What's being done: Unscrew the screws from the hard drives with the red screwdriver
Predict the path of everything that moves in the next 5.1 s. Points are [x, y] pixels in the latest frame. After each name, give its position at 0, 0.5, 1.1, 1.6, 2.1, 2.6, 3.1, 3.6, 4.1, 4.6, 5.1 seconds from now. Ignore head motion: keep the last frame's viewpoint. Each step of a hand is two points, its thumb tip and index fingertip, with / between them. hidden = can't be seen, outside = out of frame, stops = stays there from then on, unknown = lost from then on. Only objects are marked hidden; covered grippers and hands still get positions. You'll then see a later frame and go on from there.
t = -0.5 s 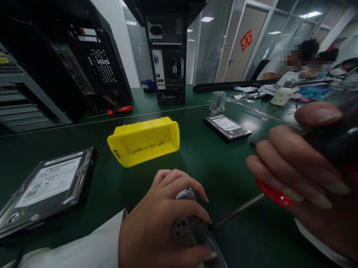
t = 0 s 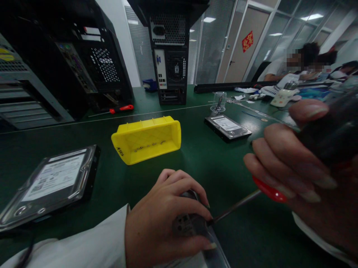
red and black screwdriver: [274, 190] hidden hidden hidden [286, 140] [270, 139] [257, 141] [253, 136] hidden hidden hidden
silver hard drive with white label: [193, 246] [183, 261] [183, 262] [184, 261] [184, 260] [185, 264] outside [185, 267] [184, 266] [184, 266] outside

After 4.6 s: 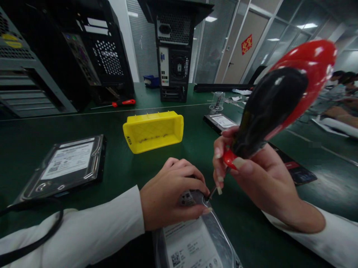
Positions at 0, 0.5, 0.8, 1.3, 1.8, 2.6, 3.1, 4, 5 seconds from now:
red and black screwdriver: [264, 119] [264, 118] [246, 120] [274, 113] [252, 116] [260, 124] [267, 117] [276, 119] [275, 120]
right hand: [236, 162]/[228, 134] [243, 158]/[222, 129] [232, 151]/[219, 128] [232, 172]/[227, 139] [238, 156]/[224, 147] [265, 146]/[224, 123] [237, 163]/[226, 139] [244, 162]/[233, 143] [234, 164]/[231, 131]

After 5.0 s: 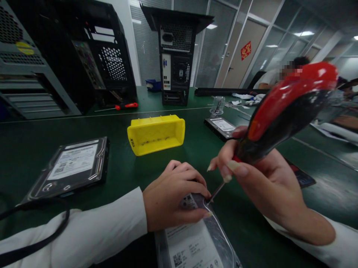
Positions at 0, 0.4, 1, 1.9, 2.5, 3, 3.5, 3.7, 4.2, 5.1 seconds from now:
red and black screwdriver: [270, 127] [258, 128] [259, 126] [252, 128] [284, 133] [252, 129] [281, 130] [289, 135] [301, 134] [289, 159]
silver hard drive with white label: [189, 230] [189, 230] [189, 230] [189, 230] [189, 230] [189, 229] [189, 230] [189, 230] [188, 230] [187, 218]
left hand: [209, 218]/[209, 205] [209, 218]/[211, 204] [210, 218]/[211, 205] [210, 218]/[211, 205] [209, 218]/[212, 205] [209, 218]/[212, 205] [209, 218]/[211, 204] [209, 218]/[211, 204] [209, 219]/[211, 203] [233, 261]/[239, 257]
right hand: [233, 165]/[231, 136] [245, 153]/[230, 134] [253, 154]/[223, 127] [260, 141]/[233, 127] [249, 156]/[240, 150] [264, 135]/[234, 116] [255, 165]/[243, 149] [251, 158]/[251, 156] [344, 98]/[307, 124] [322, 152]/[269, 167]

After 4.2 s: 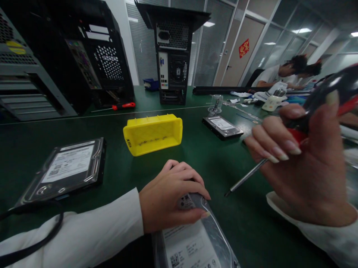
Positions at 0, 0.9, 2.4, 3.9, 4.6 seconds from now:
red and black screwdriver: [298, 132] [285, 158] [288, 149] hidden hidden
silver hard drive with white label: [186, 230] [185, 218] [179, 207] stops
left hand: [206, 219]/[209, 202] [231, 260]/[237, 256] [219, 259]/[231, 243] outside/[231, 240] outside/[228, 246]
right hand: [341, 94]/[303, 121] [319, 150]/[265, 166] [320, 159]/[262, 161] unknown

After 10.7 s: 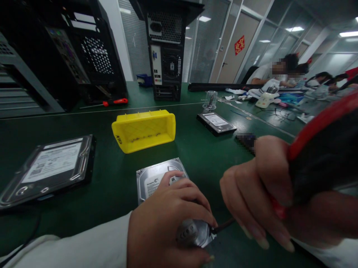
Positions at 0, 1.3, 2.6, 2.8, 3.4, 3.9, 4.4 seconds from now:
silver hard drive with white label: [170, 203] [189, 203] [194, 192] [194, 192] [194, 192] [198, 191] [199, 193]
left hand: [211, 267]/[218, 235] [163, 242]/[202, 186] [173, 204]/[193, 143] [171, 220]/[195, 156] outside/[218, 220] outside/[222, 209] outside/[216, 222]

